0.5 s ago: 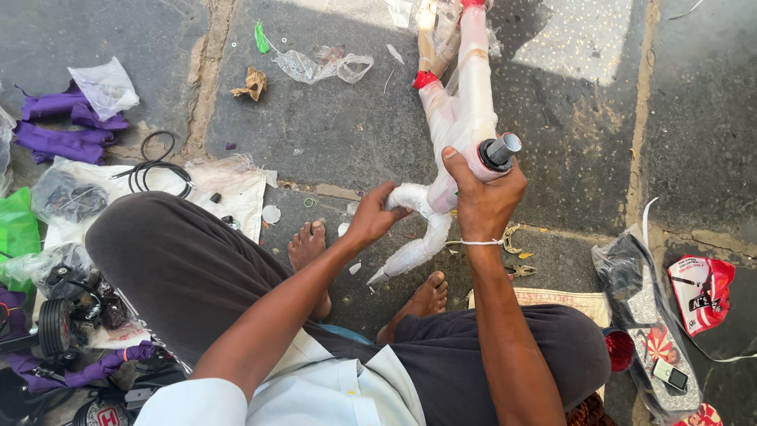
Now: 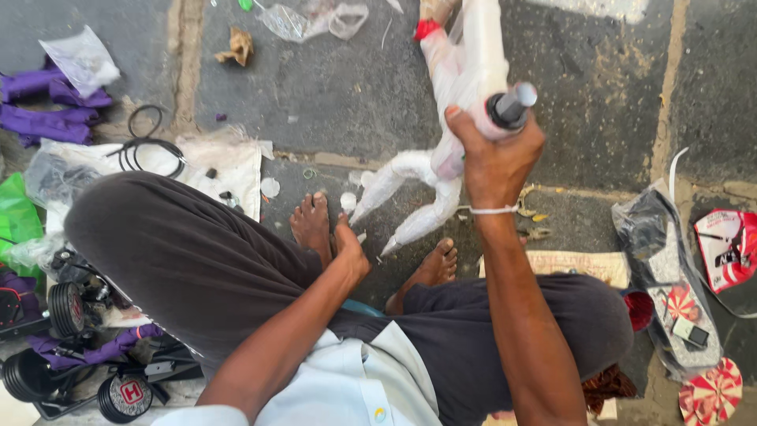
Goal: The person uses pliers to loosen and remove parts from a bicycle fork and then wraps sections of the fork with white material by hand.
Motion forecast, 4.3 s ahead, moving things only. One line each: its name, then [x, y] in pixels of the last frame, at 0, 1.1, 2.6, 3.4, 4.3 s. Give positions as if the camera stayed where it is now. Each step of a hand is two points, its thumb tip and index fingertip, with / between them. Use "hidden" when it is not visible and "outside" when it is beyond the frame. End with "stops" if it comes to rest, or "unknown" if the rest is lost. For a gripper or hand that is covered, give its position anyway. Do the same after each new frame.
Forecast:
white-wrapped bicycle frame with fork: [464, 104] [482, 87] stops
left hand: [339, 209]/[344, 218] [363, 215]/[398, 229] stops
right hand: [454, 111]/[479, 105] [476, 88]/[503, 83] [498, 70]/[521, 67] stops

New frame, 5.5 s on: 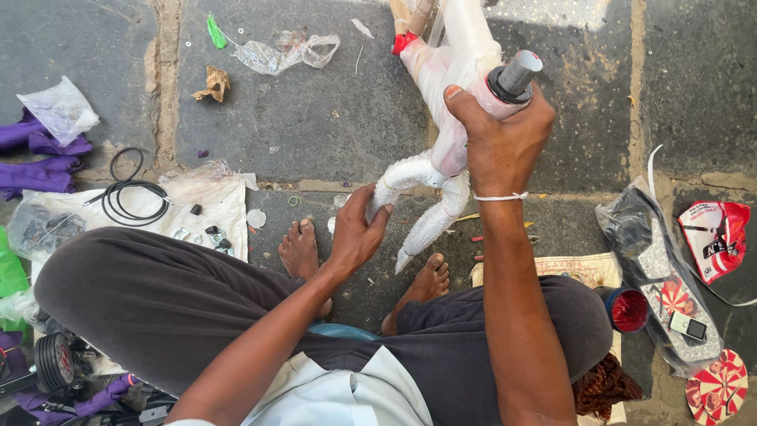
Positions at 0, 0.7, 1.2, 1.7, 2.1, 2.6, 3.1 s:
white-wrapped bicycle frame with fork: [453, 95] [453, 93] [447, 99] [445, 100] [441, 97] [446, 95] [437, 111]
left hand: [389, 212]/[375, 187] [370, 220]/[363, 205] [399, 205]/[379, 163] [409, 216]/[385, 192] [389, 201]/[375, 204] [389, 201]/[382, 208] [377, 218]/[372, 220]
right hand: [453, 93]/[475, 85] [456, 93]/[478, 83] [456, 99]/[478, 90] [447, 102]/[473, 93] [431, 107]/[457, 97] [437, 101]/[463, 92] [420, 129]/[445, 118]

